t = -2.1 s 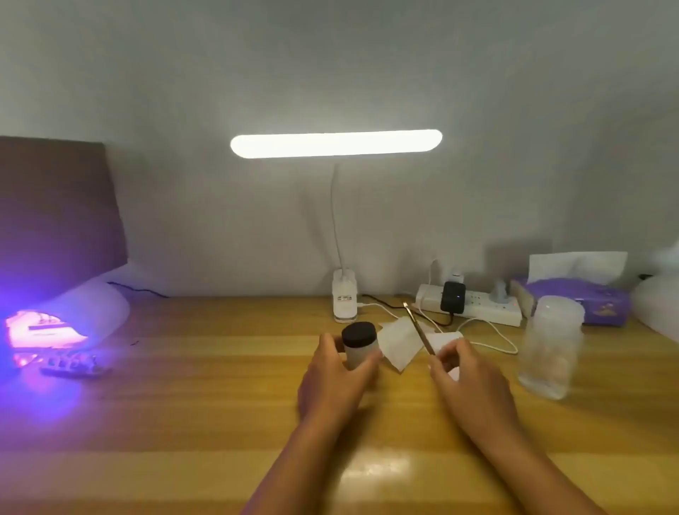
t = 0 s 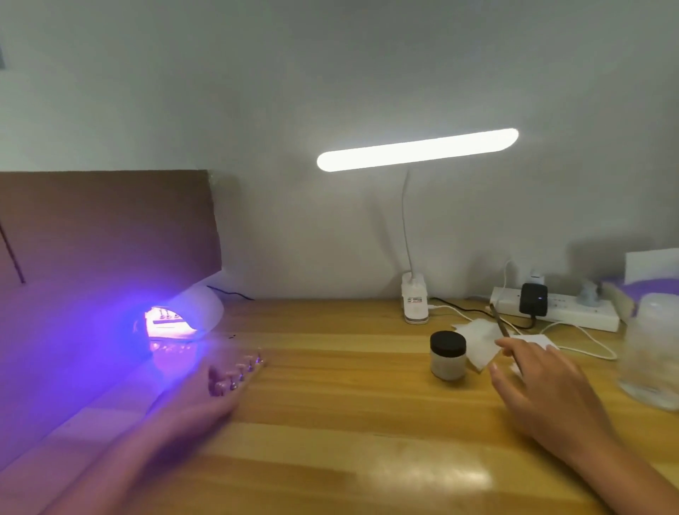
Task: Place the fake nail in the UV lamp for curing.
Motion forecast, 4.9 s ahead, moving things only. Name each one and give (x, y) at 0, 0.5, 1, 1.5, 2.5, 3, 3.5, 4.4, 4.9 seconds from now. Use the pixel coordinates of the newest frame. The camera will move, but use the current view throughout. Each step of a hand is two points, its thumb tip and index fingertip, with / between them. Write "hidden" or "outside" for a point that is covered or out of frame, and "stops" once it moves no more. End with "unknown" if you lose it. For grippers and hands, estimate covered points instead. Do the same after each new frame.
small translucent glue jar: (448, 363) (448, 363) (448, 363) (457, 366) (407, 342) (412, 345) (448, 365) (459, 365) (464, 375)
black jar lid: (448, 342) (448, 342) (448, 342) (456, 347) (400, 326) (408, 325) (470, 356) (534, 353) (546, 363)
thin brown nail brush: (503, 329) (515, 319) (508, 316) (486, 319) (506, 331) (501, 332) (516, 307) (579, 311) (549, 312)
wooden nail stand holder bar: (238, 382) (483, 408) (476, 401) (476, 400) (480, 390) (471, 382) (498, 383) stops
fake nail on small metal stand: hidden (441, 390) (449, 388) (450, 387) (443, 373) (434, 369) hidden hidden hidden
fake nail on small metal stand: hidden (462, 391) (467, 385) (466, 386) (461, 375) (450, 371) hidden hidden hidden
left hand: (248, 397)/(228, 385) (445, 411)/(443, 385) (434, 375)/(428, 342) (462, 374)/(443, 335) (417, 341)/(398, 332) (425, 343)/(406, 329) (471, 386)/(443, 339) (476, 388)/(446, 345) (483, 400)/(449, 352)
right hand: (490, 369)/(493, 344) (519, 356)/(506, 337) (480, 380)/(496, 327) (464, 410)/(479, 340) (491, 391)/(497, 339) (489, 387)/(490, 343) (504, 351)/(488, 344) (498, 360)/(535, 333) (529, 358)/(524, 332)

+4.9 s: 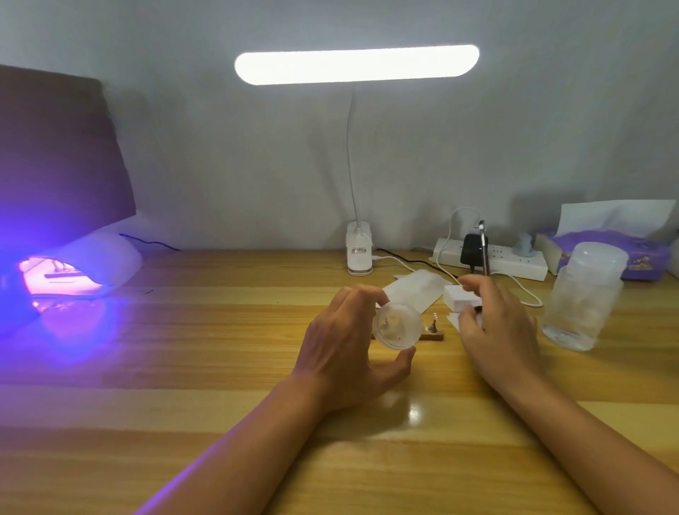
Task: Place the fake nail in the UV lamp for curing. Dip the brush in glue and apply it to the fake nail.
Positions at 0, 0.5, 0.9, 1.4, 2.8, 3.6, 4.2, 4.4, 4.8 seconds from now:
small translucent glue jar: (397, 325) (399, 336) (396, 336) (396, 335) (345, 302) (346, 295) stops
black jar lid: (477, 310) (495, 334) stops
thin brown nail brush: (485, 260) (502, 222) (441, 291) (431, 294) (449, 314) (456, 309) (481, 317) (479, 322) (466, 326)
fake nail on small metal stand: hidden hidden hidden hidden (370, 320) (371, 320) (383, 326) (386, 337) (388, 340)
left hand: (413, 350)/(383, 302) (417, 359)/(381, 316) (416, 356)/(381, 315) (417, 355)/(380, 315) (351, 313)/(316, 280) (378, 334)/(374, 325) (377, 329)/(377, 326) (385, 342)/(388, 341) (388, 346)/(391, 344)
right hand: (462, 306)/(459, 280) (510, 198)/(462, 213) (444, 263)/(428, 280) (431, 267)/(420, 284) (428, 299)/(438, 306) (436, 298)/(424, 302) (423, 304)/(433, 312) (422, 308)/(432, 324) (409, 308)/(417, 325)

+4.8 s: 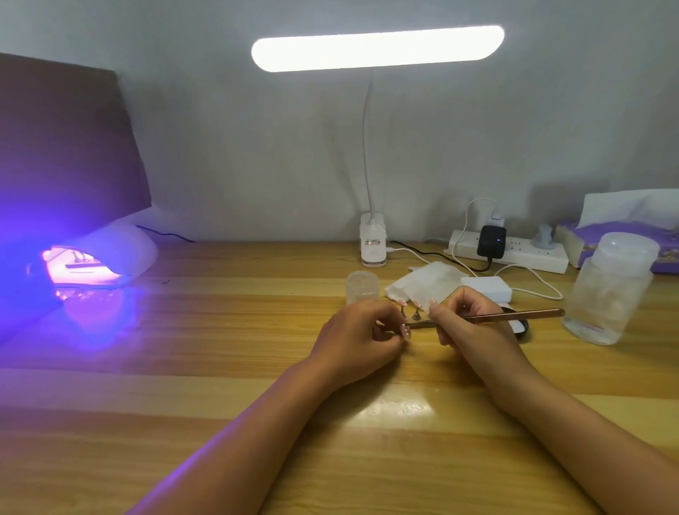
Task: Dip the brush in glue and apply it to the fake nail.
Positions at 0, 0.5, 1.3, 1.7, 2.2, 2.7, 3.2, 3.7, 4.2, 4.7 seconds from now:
right hand: (427, 300)/(435, 317) (428, 301)/(436, 318) (429, 308)/(438, 318) (433, 301)/(438, 314) (429, 315)/(436, 324) (430, 313)/(438, 322) (426, 306)/(436, 319) (433, 294)/(438, 314) (427, 294)/(434, 306) (432, 300)/(439, 317)

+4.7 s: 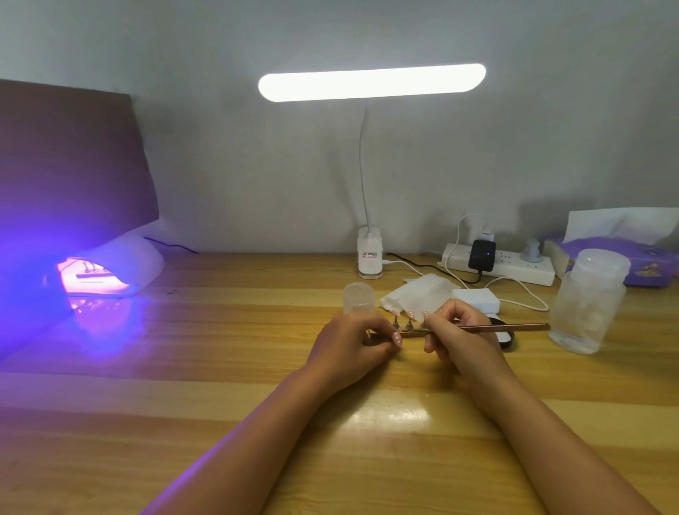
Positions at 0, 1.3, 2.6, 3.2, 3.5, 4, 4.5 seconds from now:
thin brown nail brush: (474, 328) (466, 336) (471, 333) (479, 328) (476, 328) (462, 336) (463, 335)
right hand: (423, 311)/(429, 326) (408, 319)/(420, 329) (418, 321)/(426, 326) (424, 302)/(428, 317) (419, 305)/(426, 314) (403, 324)/(415, 333) (404, 328)/(415, 331)

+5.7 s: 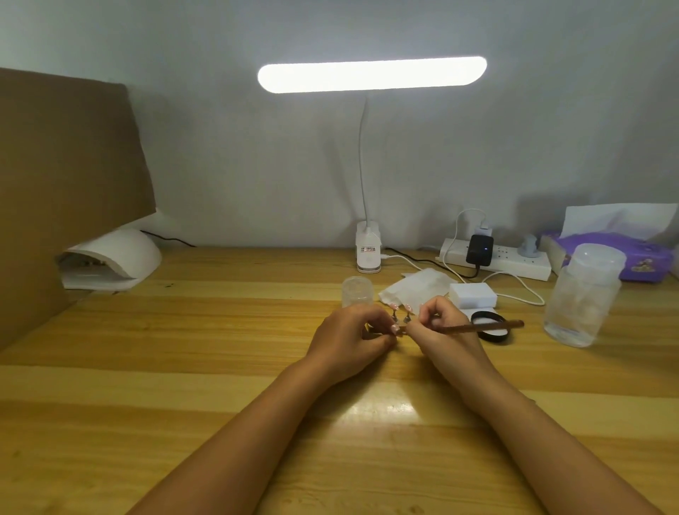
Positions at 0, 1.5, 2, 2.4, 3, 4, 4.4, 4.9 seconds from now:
thin brown nail brush: (462, 328) (461, 324) (461, 324) (463, 325) (456, 332) (466, 331) (473, 329) (475, 322)
fake nail on small metal stand: (395, 329) (395, 332) (396, 331) (396, 329) (396, 327) (394, 328) (393, 321) (383, 313)
left hand: (395, 338)/(398, 330) (397, 336)/(397, 330) (397, 336)/(399, 331) (397, 336)/(400, 331) (395, 334)/(397, 329) (396, 334)/(397, 328) (391, 328)/(397, 325) (385, 316)/(389, 315)
right hand: (399, 320)/(412, 323) (405, 315)/(409, 313) (409, 318)/(410, 311) (407, 317)/(412, 312) (398, 315)/(405, 312) (407, 311)/(411, 309) (418, 303)/(424, 303) (423, 288)/(431, 302)

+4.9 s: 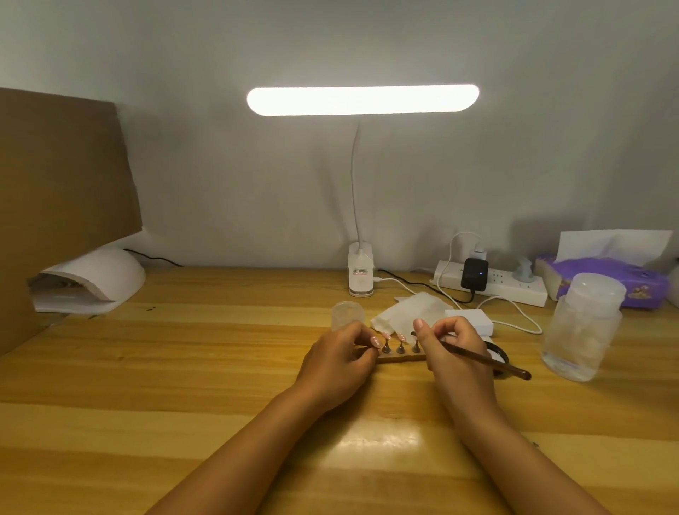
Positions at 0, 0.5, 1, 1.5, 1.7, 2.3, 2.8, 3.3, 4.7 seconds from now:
small translucent glue jar: (347, 314) (347, 314) (347, 314) (347, 314) (347, 314) (347, 314) (349, 319) (342, 322) (303, 322)
thin brown nail brush: (471, 355) (468, 347) (464, 344) (492, 345) (492, 344) (465, 356) (450, 358) (473, 357) (489, 342)
fake nail on small metal stand: (386, 344) (386, 344) (387, 340) (401, 342) (412, 370) (398, 369) stops
left hand: (378, 346)/(381, 345) (376, 347)/(380, 339) (395, 345)/(391, 336) (402, 344)/(397, 341) (416, 374)/(415, 368) (403, 374)/(386, 371) (364, 332)/(331, 292) (365, 333)/(336, 305) (318, 324)/(285, 310)
right hand: (417, 317)/(425, 332) (418, 321)/(419, 321) (415, 323)/(419, 330) (442, 326)/(435, 333) (441, 320)/(437, 322) (440, 311)/(417, 310) (426, 314)/(430, 283) (439, 312)/(435, 320) (437, 322)/(445, 333)

